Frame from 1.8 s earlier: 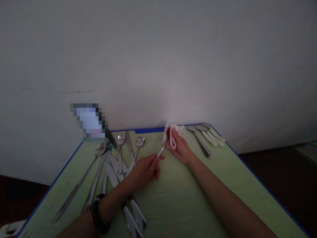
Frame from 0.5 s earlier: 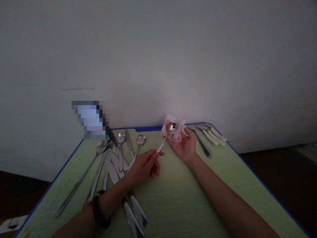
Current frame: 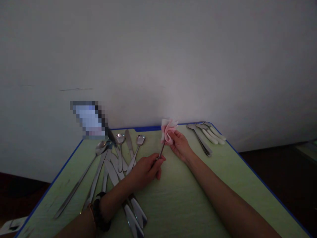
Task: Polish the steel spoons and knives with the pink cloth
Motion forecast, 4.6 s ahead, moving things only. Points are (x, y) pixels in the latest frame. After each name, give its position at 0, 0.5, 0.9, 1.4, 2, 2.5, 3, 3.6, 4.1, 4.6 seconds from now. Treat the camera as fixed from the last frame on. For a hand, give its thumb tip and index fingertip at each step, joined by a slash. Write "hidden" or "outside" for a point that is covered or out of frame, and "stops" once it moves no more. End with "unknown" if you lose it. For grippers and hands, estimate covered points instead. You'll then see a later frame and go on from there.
long steel spoon with round bowl: (162, 148) (164, 146) (163, 147) (167, 147) (166, 148) (166, 148) (164, 145) (168, 153) (166, 158) (166, 158)
pink cloth: (169, 131) (173, 128) (170, 131) (178, 129) (177, 130) (175, 131) (169, 135) (165, 151) (164, 157) (164, 156)
left hand: (163, 159)/(165, 162) (161, 157)/(166, 160) (161, 156)/(166, 159) (163, 163)/(168, 162) (160, 158)/(159, 169) (161, 162)/(164, 168) (163, 160)/(159, 171) (152, 145)/(151, 142) (154, 148)/(154, 142) (155, 148)/(153, 141)
right hand: (167, 131)/(165, 130) (174, 126)/(172, 125) (169, 130)/(166, 128) (177, 124)/(175, 123) (179, 124)/(178, 124) (172, 126)/(170, 129) (167, 132)/(163, 137) (163, 147)/(163, 156) (162, 155)/(161, 163) (159, 155)/(159, 162)

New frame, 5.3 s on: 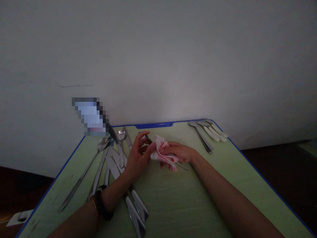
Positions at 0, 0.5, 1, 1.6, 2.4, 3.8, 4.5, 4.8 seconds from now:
long steel spoon with round bowl: (165, 153) (164, 154) (163, 156) (164, 157) (147, 150) (142, 137) (139, 134) (137, 133)
pink cloth: (163, 152) (160, 155) (160, 157) (161, 156) (155, 153) (157, 148) (158, 148) (160, 149)
left hand: (155, 143)/(149, 132) (152, 142)/(151, 141) (153, 144)/(151, 145) (157, 147)/(152, 145) (144, 140)/(138, 138) (136, 130)/(136, 138) (134, 126)/(135, 131) (131, 125)/(133, 129)
right hand: (159, 151)/(160, 158) (158, 157)/(158, 161) (157, 160)/(159, 163) (153, 155)/(156, 160) (151, 155)/(154, 161) (154, 145)/(155, 153) stops

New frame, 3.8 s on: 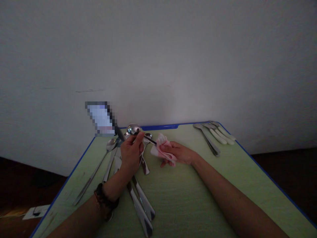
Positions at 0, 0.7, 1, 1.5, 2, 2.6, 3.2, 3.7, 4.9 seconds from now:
long steel spoon with round bowl: (149, 139) (145, 135) (143, 135) (147, 138) (130, 129) (151, 144) (200, 131) (186, 137) (200, 131)
left hand: (144, 132)/(143, 140) (142, 128)/(142, 133) (139, 127)/(141, 131) (146, 132)/(147, 137) (128, 120)/(130, 125) unknown
right hand: (161, 147)/(161, 155) (162, 146)/(162, 154) (163, 147)/(163, 155) (163, 152)/(163, 158) (162, 145)/(161, 151) (152, 148)/(153, 153) (189, 120)/(189, 127) (178, 131)/(184, 137) (192, 125)/(193, 127)

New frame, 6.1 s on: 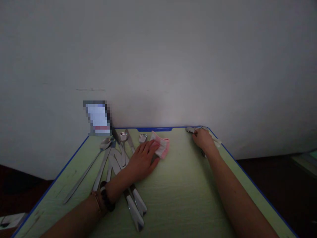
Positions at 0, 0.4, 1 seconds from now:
right hand: (195, 134)/(193, 135) (194, 133)/(196, 132) (163, 134)/(164, 137)

